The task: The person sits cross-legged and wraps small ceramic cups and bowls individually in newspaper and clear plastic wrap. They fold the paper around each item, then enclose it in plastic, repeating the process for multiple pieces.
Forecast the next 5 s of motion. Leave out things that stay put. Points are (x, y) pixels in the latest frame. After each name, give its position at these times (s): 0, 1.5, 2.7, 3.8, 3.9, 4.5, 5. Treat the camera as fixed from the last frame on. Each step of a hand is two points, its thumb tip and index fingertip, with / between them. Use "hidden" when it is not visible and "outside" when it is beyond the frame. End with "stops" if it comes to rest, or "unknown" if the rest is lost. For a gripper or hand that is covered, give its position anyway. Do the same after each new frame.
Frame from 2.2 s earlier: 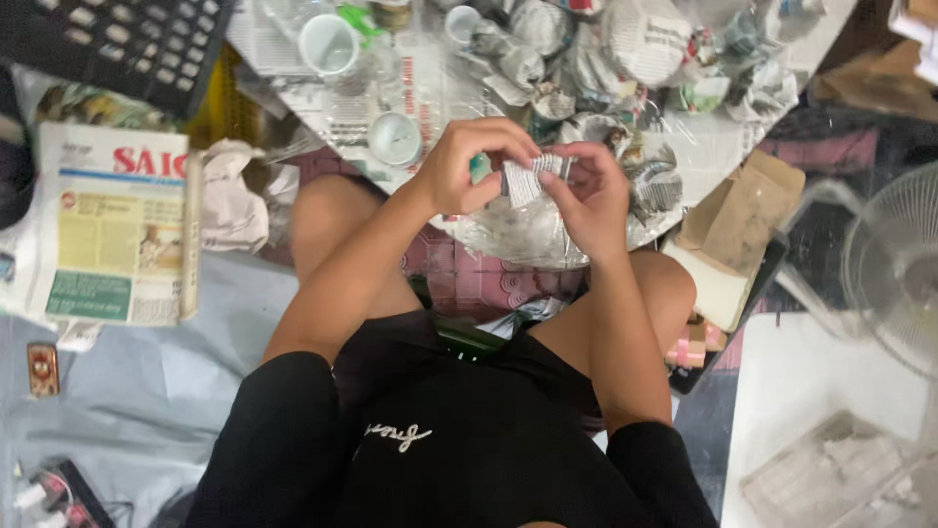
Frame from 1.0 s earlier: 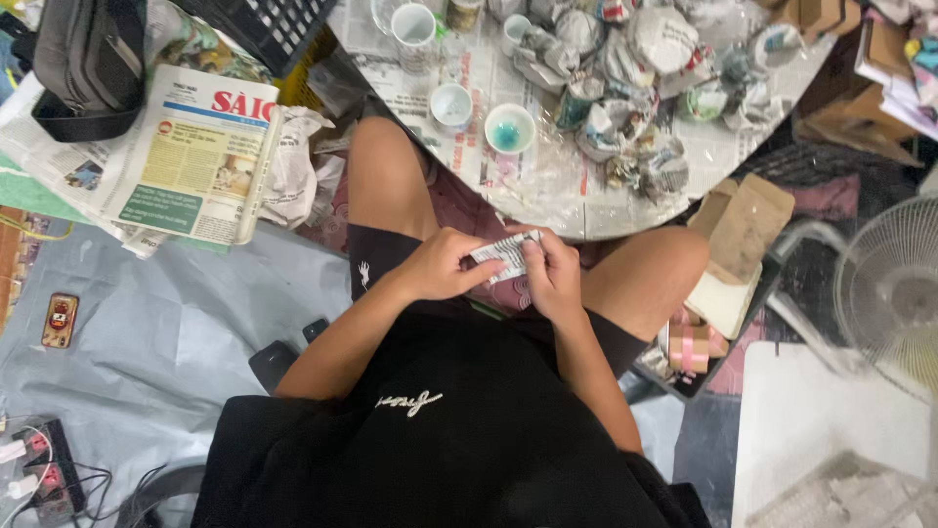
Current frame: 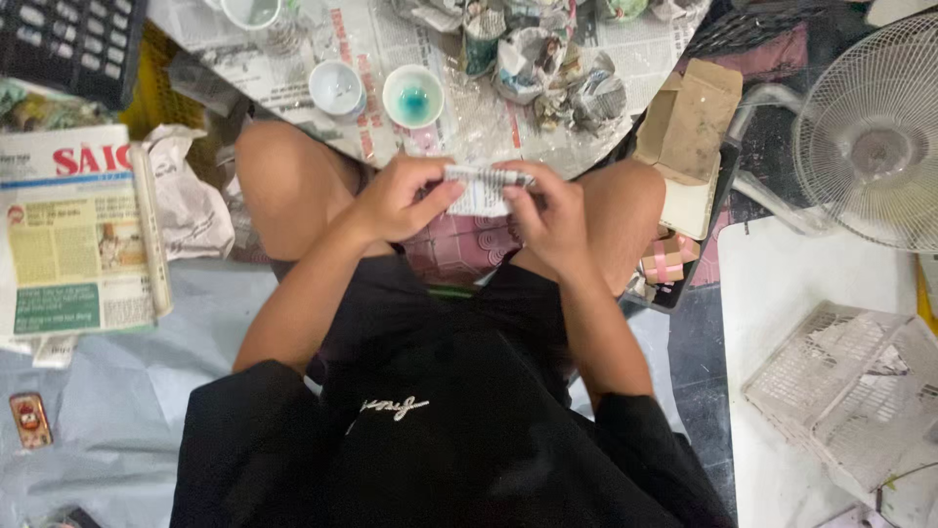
small folded newspaper piece: (482, 191) outside hidden hidden hidden hidden hidden
newspaper wrapping sheet with blue and red headlines: outside outside outside (567, 69) (558, 70) (570, 69) (556, 79)
left hand: (458, 191)/(457, 189) outside outside (509, 150)/(540, 112) (501, 151)/(534, 112) (515, 113)/(508, 94) (497, 109)/(520, 87)
right hand: (509, 186)/(505, 165) (477, 197)/(488, 153) (511, 146)/(497, 114) (552, 106)/(575, 44) (546, 104)/(564, 46) (638, 64)/(578, 44) (609, 69)/(560, 62)

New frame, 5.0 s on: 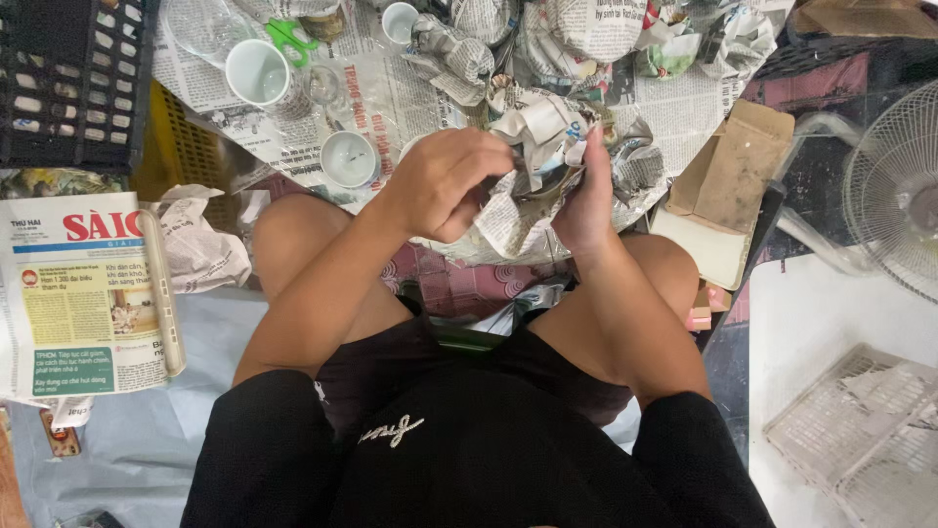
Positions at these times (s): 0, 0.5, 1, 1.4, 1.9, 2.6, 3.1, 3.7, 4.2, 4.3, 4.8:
newspaper wrapping sheet with blue and red headlines: (539, 164) (573, 164) (567, 176) (592, 139) (522, 170) (572, 152) (560, 177) (560, 177) (575, 174) (572, 168) (547, 168)
ceramic cup with orange-brown outside and white inside: (545, 173) (585, 153) (571, 176) (544, 180) (514, 185) (556, 159) (551, 170) (509, 141) (399, 69) (397, 71) (395, 88)
left hand: (478, 193)/(500, 176) (477, 177)/(510, 160) (495, 172)/(515, 154) (489, 141)/(503, 137) (477, 177)/(474, 185) (504, 184)/(517, 160) (513, 197)/(529, 176) (499, 194)/(484, 186) (432, 107)/(407, 114) (438, 106)/(410, 114) (422, 113)/(405, 118)
right hand: (604, 130)/(552, 117) (676, 134)/(605, 85) (642, 128)/(560, 104) (674, 182)/(587, 111) (578, 144)/(528, 134) (638, 128)/(581, 103) (628, 135)/(563, 115) (626, 121)/(569, 108) (653, 119)/(597, 95) (649, 122)/(595, 97) (617, 118)/(562, 101)

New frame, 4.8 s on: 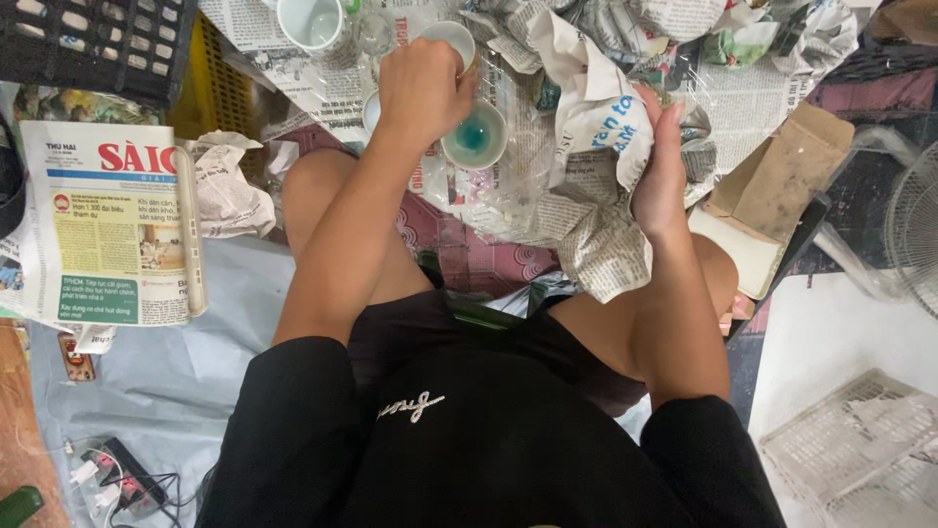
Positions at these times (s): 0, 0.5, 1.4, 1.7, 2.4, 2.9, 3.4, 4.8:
newspaper wrapping sheet with blue and red headlines: (598, 154) (591, 166) (567, 156) (532, 152) (565, 144) (589, 140) (583, 113) (523, 76)
ceramic cup with orange-brown outside and white inside: (447, 51) (447, 60) (461, 66) stops
left hand: (470, 82)/(451, 85) (468, 86)/(448, 86) (543, 118)/(556, 81) (536, 83)/(522, 75) (532, 72)/(528, 64) (540, 109)/(539, 94) (529, 122)/(535, 90) (501, 88)/(504, 79)
right hand: (684, 108)/(622, 83) (672, 116)/(612, 94) (673, 137)/(591, 93) (629, 139)/(596, 100) (691, 87)/(667, 98) (711, 94)/(732, 61) (666, 94)/(675, 81) (621, 144)/(582, 97)

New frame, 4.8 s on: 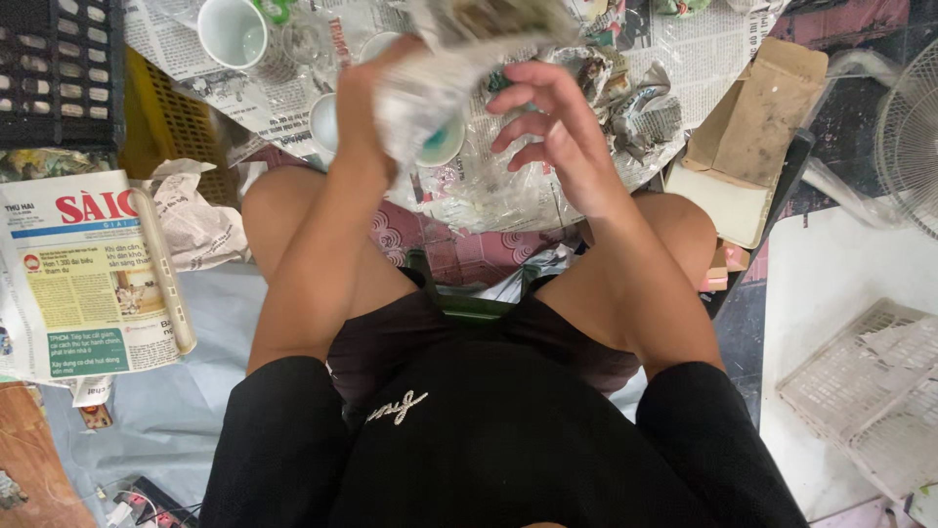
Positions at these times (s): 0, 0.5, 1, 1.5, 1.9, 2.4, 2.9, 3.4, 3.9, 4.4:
newspaper wrapping sheet with blue and red headlines: (462, 62) (542, 85) (478, 92) (458, 90) (513, 95) (520, 132) (511, 125) (511, 160) (536, 152) (528, 158)
left hand: (441, 78)/(443, 68) (460, 67)/(470, 41) (384, 13)/(386, 25) (384, 5)/(389, 5) (434, 69)/(427, 65) (399, 78)/(423, 57) (390, 87)/(429, 87) (498, 144)/(491, 127) (490, 125)/(465, 123) (486, 150)/(478, 124)
right hand: (559, 120)/(520, 76) (539, 122)/(555, 75) (539, 112)/(546, 71) (545, 138)/(529, 80) (588, 79)/(603, 54) (613, 76)/(619, 60) (590, 79)/(618, 30) (529, 140)/(546, 99) (617, 74)/(613, 79) (597, 79)/(593, 78)

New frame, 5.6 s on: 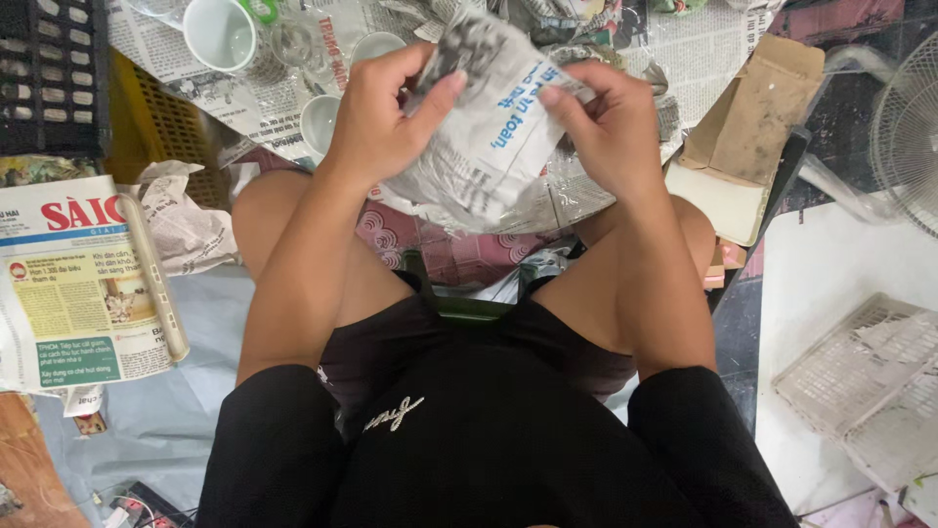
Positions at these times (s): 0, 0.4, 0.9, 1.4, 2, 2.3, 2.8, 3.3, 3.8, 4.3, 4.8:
newspaper wrapping sheet with blue and red headlines: (491, 117) (479, 133) (480, 107) (532, 83) (528, 137) (522, 133) (506, 144) (502, 149) (491, 157) (518, 158) (522, 162)
left hand: (457, 82)/(445, 84) (434, 45)/(428, 52) (426, 64)/(421, 44) (480, 105)/(466, 110) (423, 113)/(460, 116) (422, 107)/(459, 117) (477, 124)/(486, 104) (468, 111)/(472, 101) (491, 114)/(486, 98) (491, 128)/(474, 123) (504, 125)/(500, 113)
right hand: (544, 94)/(546, 89) (538, 81)/(543, 59) (523, 120)/(527, 86) (545, 110)/(555, 85) (566, 109)/(575, 101) (565, 115)/(570, 87) (526, 136)/(562, 48) (543, 105)/(543, 114) (514, 118)/(529, 123) (577, 90)/(573, 101) (561, 95)/(554, 92)

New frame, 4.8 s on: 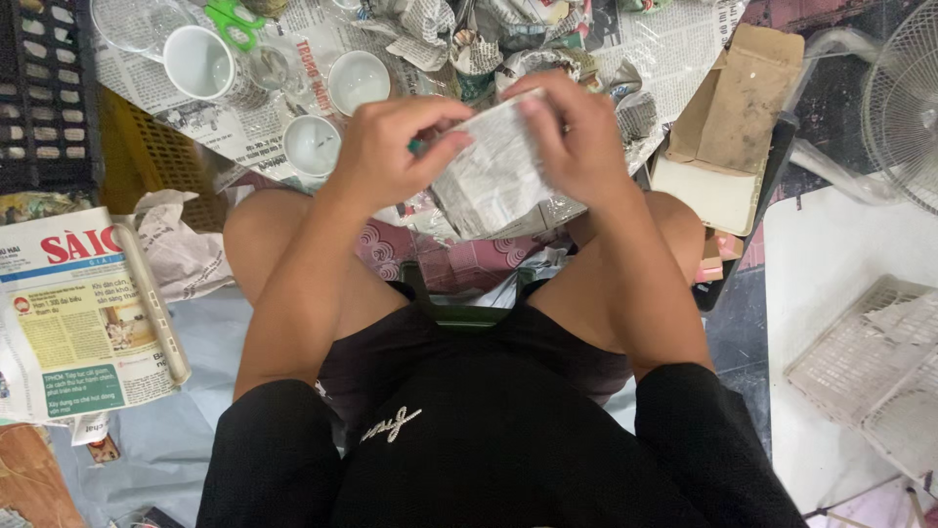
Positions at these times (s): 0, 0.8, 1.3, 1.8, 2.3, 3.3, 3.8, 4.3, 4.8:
newspaper wrapping sheet with blue and red headlines: (491, 169) (492, 187) (473, 110) (478, 130) (493, 137) (504, 141) (466, 104) (470, 156) (475, 125)
left hand: (468, 133)/(464, 122) (479, 173)/(473, 162) (446, 106)/(447, 85) (434, 120)/(443, 117) (438, 143)/(469, 144) (474, 152)/(464, 152) (461, 121)/(462, 100) (427, 164)/(453, 169) (439, 131)/(466, 134)
right hand: (523, 100)/(517, 98) (501, 139)/(500, 111) (509, 117)/(518, 61) (519, 110)/(511, 97) (522, 107)/(508, 84) (521, 89)/(535, 103) (489, 119)/(499, 82) (505, 146)/(490, 149) (500, 116)/(488, 95)

